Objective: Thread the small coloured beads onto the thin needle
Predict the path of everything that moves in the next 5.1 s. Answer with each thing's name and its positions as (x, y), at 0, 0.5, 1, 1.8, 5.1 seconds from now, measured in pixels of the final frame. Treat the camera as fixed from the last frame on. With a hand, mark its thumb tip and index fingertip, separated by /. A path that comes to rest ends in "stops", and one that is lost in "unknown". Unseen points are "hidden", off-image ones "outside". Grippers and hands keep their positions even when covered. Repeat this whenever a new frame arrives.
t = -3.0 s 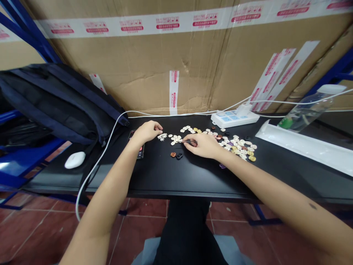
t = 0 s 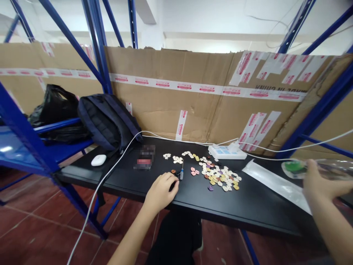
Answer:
left hand: (176, 182)/(179, 183) outside/(204, 257) outside outside unknown

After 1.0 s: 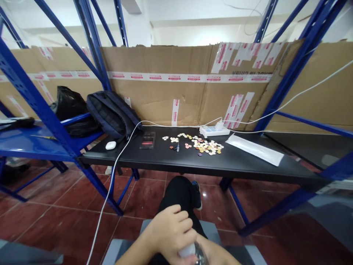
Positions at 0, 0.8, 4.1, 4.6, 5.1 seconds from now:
clear plastic water bottle: (197, 255) (190, 240) (206, 218) (193, 199) (189, 200)
white bottle cap: (188, 250) (184, 230) hidden (177, 181) (185, 186)
left hand: (202, 263)/(186, 244) (191, 224)/(196, 218) unknown

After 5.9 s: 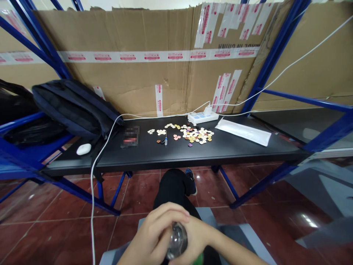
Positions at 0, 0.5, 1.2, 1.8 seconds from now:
clear plastic water bottle: (178, 241) (179, 247) (174, 253) (210, 190)
left hand: (172, 224)/(189, 224) (180, 234)/(191, 246) (174, 232)/(177, 251) (156, 199)/(167, 201)
right hand: outside/(162, 242) (162, 260)/(162, 240) outside/(158, 248) (202, 203)/(203, 180)

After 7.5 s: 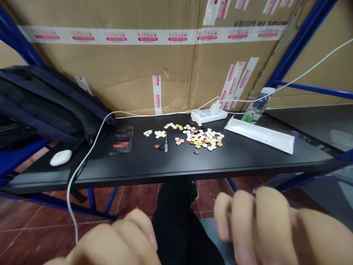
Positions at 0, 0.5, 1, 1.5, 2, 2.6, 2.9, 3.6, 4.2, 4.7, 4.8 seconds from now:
thin needle tool with blue handle: (166, 145) (166, 145) (166, 145) (167, 148) (173, 149) (175, 137) (174, 132) (177, 121) (177, 122) (178, 131) (178, 130)
reddish-brown button bead: (157, 146) (157, 146) (157, 146) (157, 146) (157, 146) (157, 146) (157, 146) (152, 141) (153, 139) (158, 132) (159, 132)

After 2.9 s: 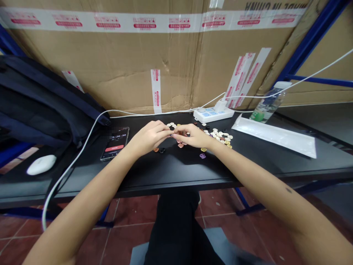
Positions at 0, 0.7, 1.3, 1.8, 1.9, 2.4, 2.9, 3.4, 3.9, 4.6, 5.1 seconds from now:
thin needle tool with blue handle: (176, 132) (179, 120) (179, 122) (180, 131) (180, 131) (180, 131) (179, 131) (178, 132) stops
reddish-brown button bead: (156, 149) (151, 143) (151, 141) (157, 133) (158, 132) stops
left hand: (169, 137)/(173, 135) (161, 156)/(160, 148) (162, 152)/(160, 148) (161, 138)/(160, 135) (162, 137)/(161, 133) (164, 137)/(164, 133) stops
right hand: (171, 137)/(173, 141) (185, 124)/(180, 120) (183, 125)/(179, 126) (180, 131)/(178, 132) (179, 131)/(178, 133) (178, 132)/(177, 133) (178, 132)/(177, 134) (178, 134)/(176, 135) (176, 134)/(175, 136) (177, 135)/(176, 139) (177, 135)/(179, 137)

